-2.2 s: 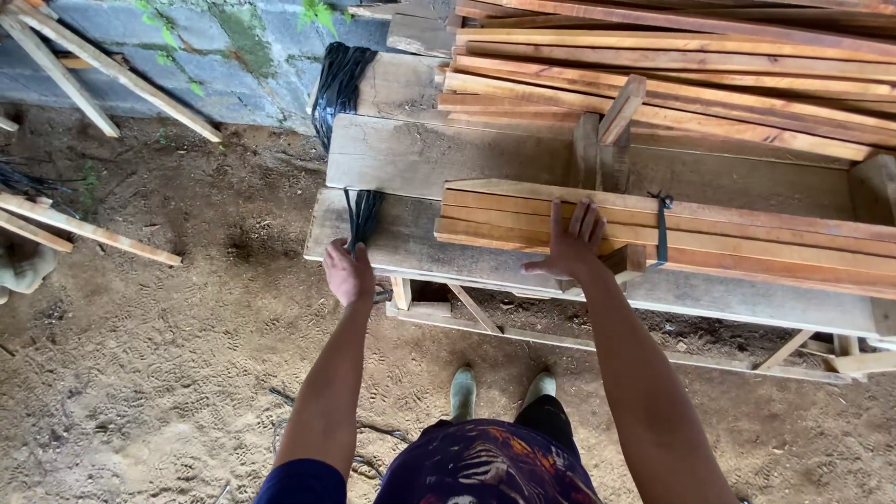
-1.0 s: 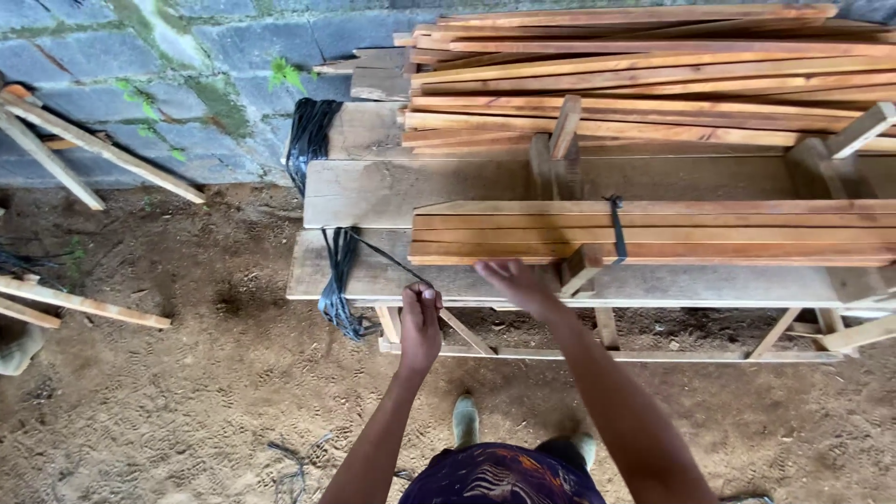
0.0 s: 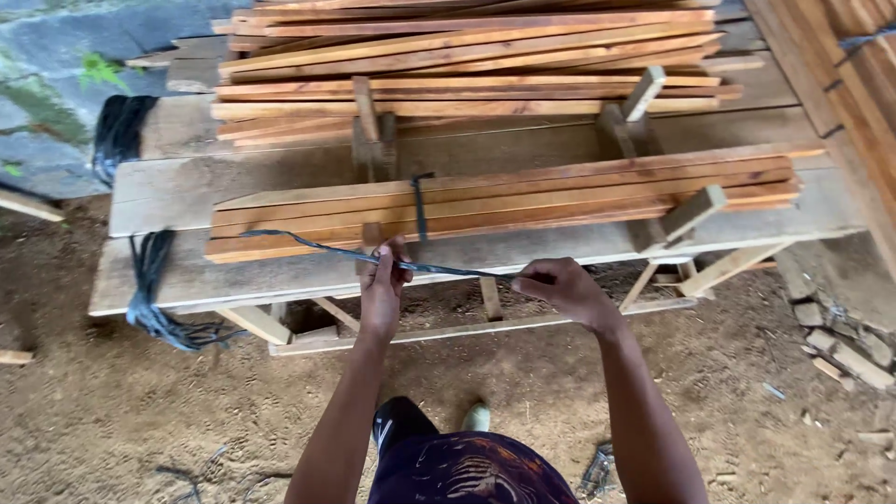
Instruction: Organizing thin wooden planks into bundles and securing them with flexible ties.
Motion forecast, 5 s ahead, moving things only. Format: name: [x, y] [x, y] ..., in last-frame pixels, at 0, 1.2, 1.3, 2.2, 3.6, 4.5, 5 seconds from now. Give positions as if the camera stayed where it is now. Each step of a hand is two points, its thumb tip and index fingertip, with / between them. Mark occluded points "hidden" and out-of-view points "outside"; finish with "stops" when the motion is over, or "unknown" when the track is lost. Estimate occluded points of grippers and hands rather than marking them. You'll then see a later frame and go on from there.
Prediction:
black flexible tie strap: [399, 263] [548, 131] [572, 119] [564, 143] [576, 160] [608, 195] [652, 197]
bundle of thin wooden planks: [525, 200] [525, 200] [525, 200] [531, 192] [601, 156] stops
left hand: [382, 247]/[403, 243] [517, 161]/[522, 158] [523, 162]/[525, 159] [525, 172]/[517, 181] [606, 262]/[606, 260] [602, 257]/[598, 242] [643, 233]/[660, 226]
right hand: [518, 286]/[517, 290] [626, 162]/[630, 173] [624, 161]/[626, 170] [576, 164]/[580, 169] [591, 166]/[585, 169] [586, 162]/[588, 168] [653, 155]/[641, 156]

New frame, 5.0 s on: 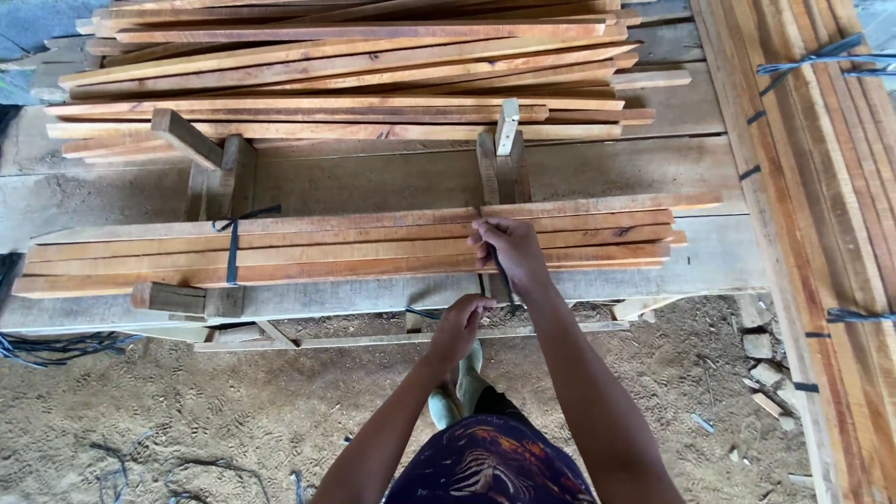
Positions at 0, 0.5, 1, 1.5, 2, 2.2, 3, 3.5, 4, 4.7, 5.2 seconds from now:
black flexible tie strap: [486, 273] [477, 284] [469, 259] [465, 256] [466, 239] [465, 241] [464, 251] stops
left hand: [479, 310]/[497, 304] [473, 321]/[483, 300] [470, 280]/[463, 283] [458, 236]/[462, 232] [468, 232]/[462, 227] [467, 232]/[465, 226] [464, 234]/[461, 237] [460, 228]/[456, 249] [455, 217]/[457, 223] [457, 222]/[453, 242] [455, 222]/[453, 243]
right hand: [480, 228]/[475, 224] [486, 237]/[481, 235] [473, 196]/[460, 189] [473, 213]/[470, 217] [479, 216]/[476, 211] [474, 217]/[469, 215] [468, 225]/[478, 239] [471, 217]/[464, 209] [471, 231]/[464, 215] [476, 222]/[474, 223] [471, 233]/[462, 227]

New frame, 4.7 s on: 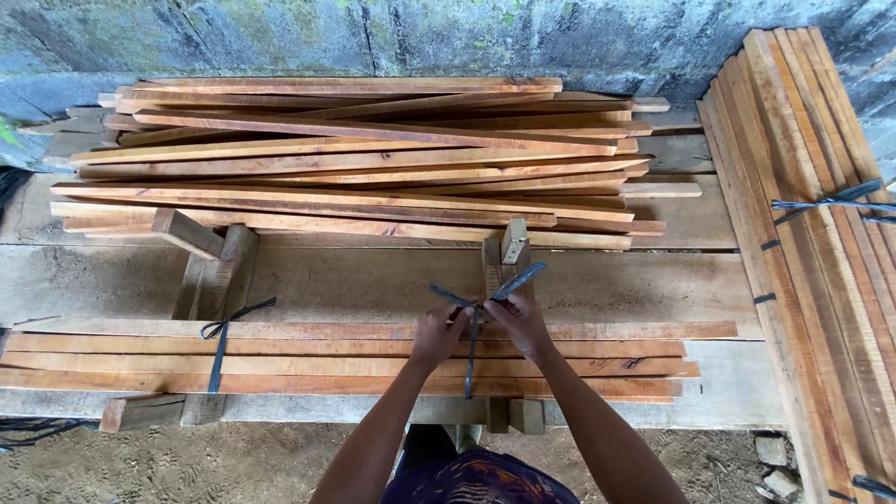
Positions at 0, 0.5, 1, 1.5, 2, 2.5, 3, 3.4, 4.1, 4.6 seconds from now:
left hand: [471, 307]/[465, 325] [468, 306]/[465, 326] [467, 302]/[463, 320] [461, 303]/[462, 322] [455, 304]/[463, 323] [441, 323]/[446, 322] [454, 314]/[465, 321] [470, 340]/[473, 347] [473, 303]/[482, 334] [483, 324]/[484, 347]
right hand: [489, 303]/[486, 302] [484, 316]/[475, 308] [481, 323]/[475, 316] [480, 318]/[473, 309] [488, 308]/[484, 308] [495, 319]/[497, 323] [504, 280]/[492, 282] [483, 261]/[474, 280] [482, 246]/[477, 271] [446, 282]/[463, 301]

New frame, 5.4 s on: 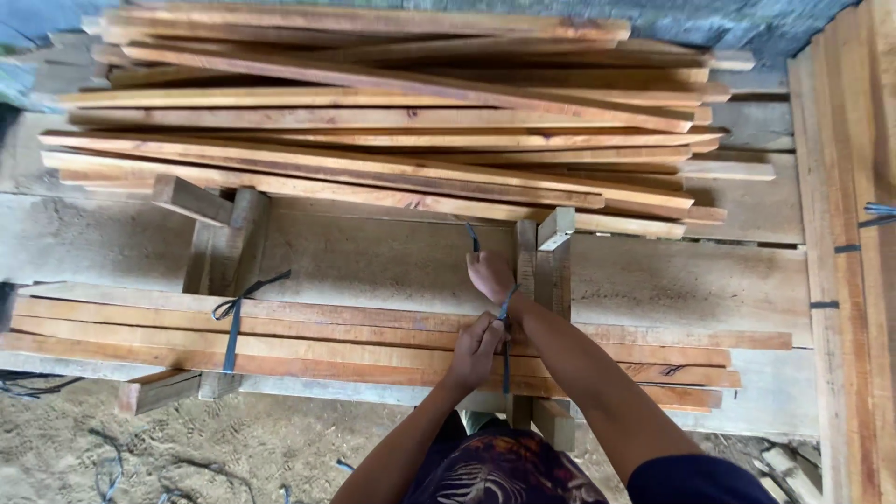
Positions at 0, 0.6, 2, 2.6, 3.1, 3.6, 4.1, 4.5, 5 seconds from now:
black flexible tie strap: [504, 329] [498, 338] [499, 333] [492, 322] [500, 309] [492, 320] [490, 313] stops
left hand: [495, 315]/[503, 339] [469, 313]/[491, 326] [494, 325]/[495, 330] [486, 306]/[491, 339] [498, 295]/[502, 326] [478, 290]/[478, 321] [481, 300]/[488, 328] [479, 292]/[475, 320] [481, 294]/[485, 322]
right hand: [472, 253]/[480, 273] [505, 283]/[509, 301] [511, 280]/[499, 277] [489, 236]/[490, 258] [464, 265]/[472, 274] [466, 240]/[475, 264] [464, 260]/[469, 275] [450, 257]/[466, 263] [454, 244]/[467, 264]

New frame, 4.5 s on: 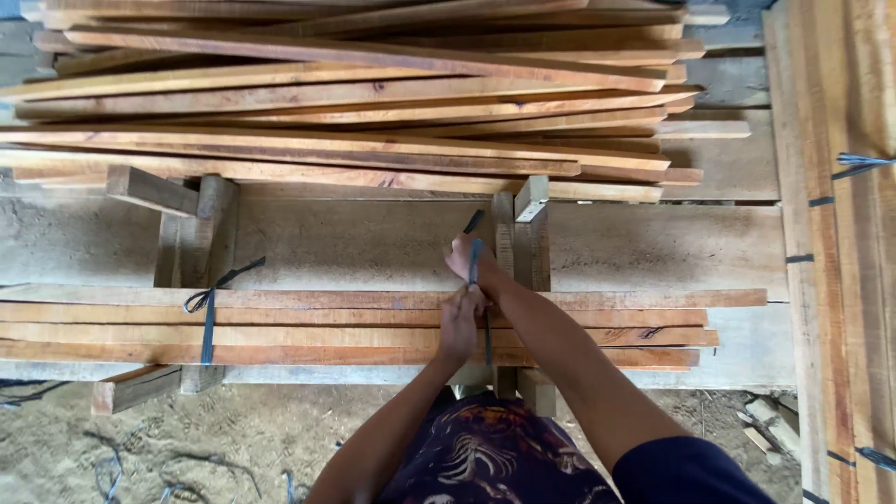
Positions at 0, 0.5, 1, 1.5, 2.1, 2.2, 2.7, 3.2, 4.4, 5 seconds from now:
black flexible tie strap: [484, 308] [481, 304] [488, 310] [490, 315] [487, 333] [488, 332] [487, 326] [488, 330] [490, 324] [492, 331]
left hand: [471, 283]/[469, 312] [474, 285]/[480, 314] [485, 293]/[487, 320] [488, 286]/[486, 313] [471, 274]/[481, 295] [471, 273]/[482, 292] [492, 296]/[486, 306] [494, 294]/[483, 318] [485, 312]/[483, 309] [486, 319]/[486, 310]
right hand: [439, 248]/[456, 254] [443, 234]/[458, 254] [447, 253]/[465, 265] [509, 243]/[501, 261] [494, 344]/[487, 323] [496, 341]/[485, 317] [494, 334]/[480, 305] [522, 334]/[505, 314] [498, 328]/[494, 313] [495, 329]/[488, 316]

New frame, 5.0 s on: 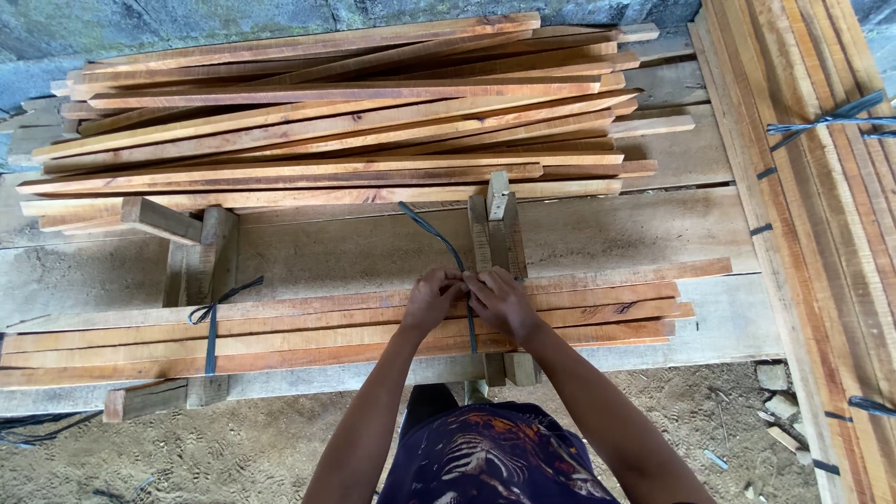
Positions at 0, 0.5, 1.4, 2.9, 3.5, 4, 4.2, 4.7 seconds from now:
left hand: [463, 285]/[463, 278] [462, 288]/[457, 286] [462, 283]/[447, 285] [462, 287]/[457, 289] [457, 283]/[453, 297] [463, 287]/[454, 304] [465, 289]/[459, 308] [464, 290]/[460, 312]
right hand: [470, 290]/[462, 276] [469, 286]/[461, 276] [468, 281]/[466, 281] [476, 275]/[476, 273] [468, 260]/[478, 272] [452, 246]/[477, 255] [459, 249]/[477, 257] [461, 251]/[471, 259]

